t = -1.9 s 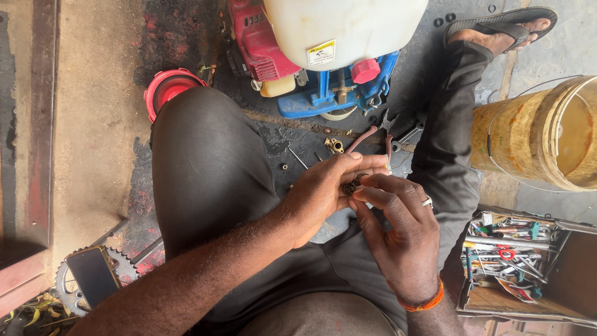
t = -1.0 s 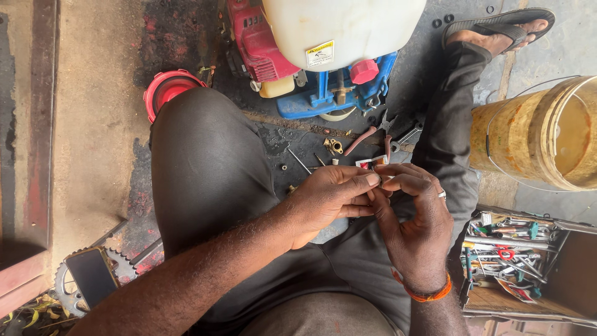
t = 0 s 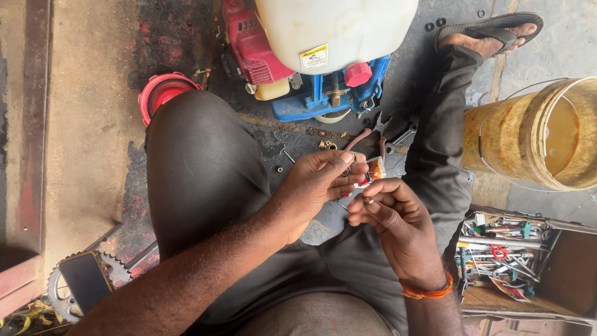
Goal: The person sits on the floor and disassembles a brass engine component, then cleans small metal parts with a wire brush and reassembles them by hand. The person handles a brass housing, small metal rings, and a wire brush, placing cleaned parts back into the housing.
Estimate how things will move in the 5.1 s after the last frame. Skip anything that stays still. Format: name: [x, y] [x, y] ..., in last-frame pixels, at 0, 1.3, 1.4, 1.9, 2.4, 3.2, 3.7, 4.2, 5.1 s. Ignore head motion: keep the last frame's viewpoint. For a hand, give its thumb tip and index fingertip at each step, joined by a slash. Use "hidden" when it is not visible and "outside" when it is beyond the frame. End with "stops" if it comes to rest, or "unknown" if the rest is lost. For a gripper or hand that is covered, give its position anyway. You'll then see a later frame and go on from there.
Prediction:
small metal valve cage: [352, 162] [354, 166] [355, 167] [359, 173] [360, 177] [356, 177] [344, 170] [358, 184] [310, 135]
metal ring with black seal: [345, 172] [346, 177] [346, 177] [351, 184] [355, 192] [352, 188] [352, 183] [314, 175] [209, 154]
small silver valve disc: [368, 200] [366, 200] [368, 200] [382, 193] [372, 180] [375, 180] hidden hidden hidden
left hand: [346, 156]/[361, 160] [347, 158]/[361, 166] [348, 159]/[363, 168] [352, 167]/[368, 178] [356, 171]/[370, 184] [350, 169]/[368, 181] [341, 166]/[358, 176] [356, 183]/[367, 195] [283, 129]/[317, 138]
right hand: [372, 204]/[366, 190] [375, 209]/[364, 192] [377, 209]/[366, 190] [381, 204]/[382, 183] [370, 193]/[373, 174] [376, 187]/[374, 175] [348, 193]/[361, 177] [366, 195]/[369, 182] [312, 146]/[322, 135]

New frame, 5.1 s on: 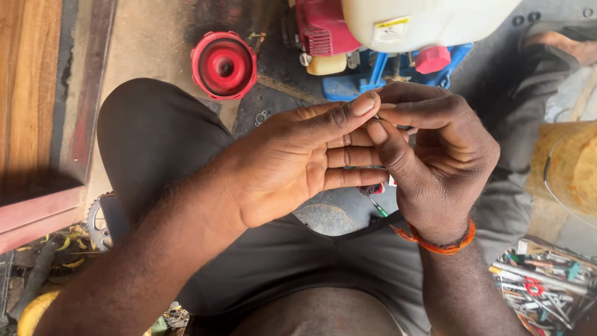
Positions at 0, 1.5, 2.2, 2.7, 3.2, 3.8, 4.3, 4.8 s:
small metal valve cage: [377, 117] [155, 20] [368, 165] [403, 232] [403, 227] [390, 257] [389, 246] [396, 237]
metal ring with black seal: [261, 118] hidden [410, 184] [415, 239] [411, 231] [398, 261] [395, 248] [402, 239]
left hand: [350, 103]/[382, 123] [179, 31]/outside [374, 187]/[372, 165] [407, 251]/[406, 244] [406, 242]/[407, 233] [392, 275]/[398, 257] [395, 263]/[394, 245] [386, 229]/[396, 239]
right hand: [375, 130]/[389, 120] [244, 115]/[237, 100] [419, 190]/[410, 168] [414, 252]/[423, 229] [406, 240]/[418, 223] [395, 275]/[398, 256] [397, 260]/[399, 243] [388, 253]/[398, 222]

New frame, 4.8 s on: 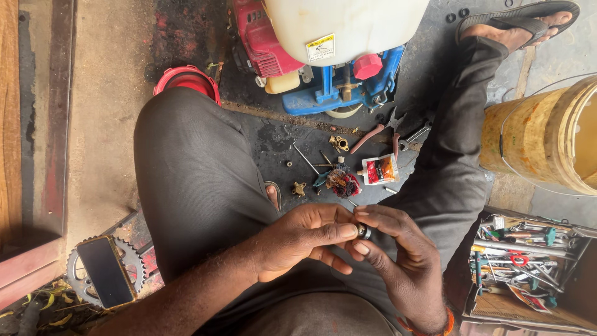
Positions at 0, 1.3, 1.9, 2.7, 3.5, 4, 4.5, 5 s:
small metal valve cage: [360, 231] [210, 135] [225, 138] hidden hidden hidden hidden hidden
metal ring with black seal: [365, 231] [213, 133] [227, 138] hidden hidden hidden hidden hidden
small metal valve assembly: hidden hidden hidden hidden [359, 188] [354, 179] [357, 180] [361, 174]
left hand: [349, 225]/[363, 233] [227, 127]/[221, 129] [205, 137]/[230, 151] [179, 194]/[121, 173] [353, 179]/[348, 181] [353, 186]/[347, 178] [355, 184]/[347, 175] [355, 176]/[354, 173]
right hand: [356, 247]/[359, 216] [402, 170]/[449, 138] [365, 158]/[384, 159] [271, 161]/[272, 144] [357, 200]/[367, 184] [352, 200]/[359, 170] [354, 194]/[359, 166] [360, 186]/[364, 162]

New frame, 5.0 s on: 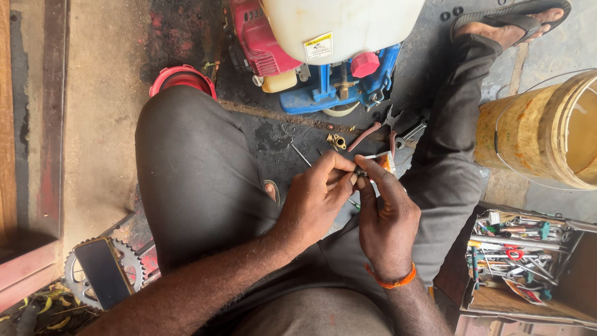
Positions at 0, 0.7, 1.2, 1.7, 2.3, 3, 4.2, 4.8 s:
small metal valve assembly: [359, 174] [359, 179] [383, 197] [375, 192] [340, 186] [340, 184] hidden [360, 181]
small coil spring: hidden hidden hidden hidden [349, 189] [354, 188] [400, 187] [401, 189]
left hand: [353, 176]/[352, 172] [350, 177]/[351, 178] [416, 132]/[400, 122] [390, 167]/[385, 175] [349, 123]/[405, 144] [335, 117]/[395, 143] [391, 180]/[393, 181] [394, 182]/[399, 184]
right hand: [358, 185]/[362, 161] [355, 192]/[359, 164] [385, 197]/[373, 188] [388, 210]/[383, 196] [381, 198]/[388, 169] [355, 200]/[363, 176] [412, 199]/[418, 183] [415, 203]/[419, 187]

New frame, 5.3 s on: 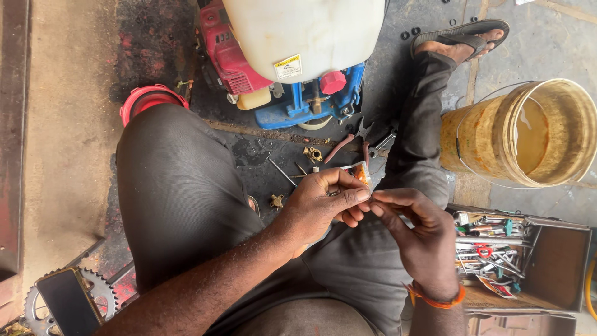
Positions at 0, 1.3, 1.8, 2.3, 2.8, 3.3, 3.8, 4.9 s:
small coil spring: [370, 199] [375, 199] [378, 206] [378, 220] [373, 211] [372, 218] [381, 211] [379, 212]
left hand: [362, 190]/[365, 192] [363, 191]/[366, 194] [366, 197]/[368, 205] [369, 206]/[371, 218] [363, 199]/[369, 212] [363, 202]/[370, 214] [368, 203]/[375, 216] [368, 202]/[370, 221]
right hand: [375, 213]/[378, 196] [380, 209]/[379, 198] [383, 212]/[381, 207] [382, 217]/[386, 210] [378, 225]/[377, 203] [374, 230]/[377, 212] [383, 220]/[383, 202] [381, 218]/[378, 204]

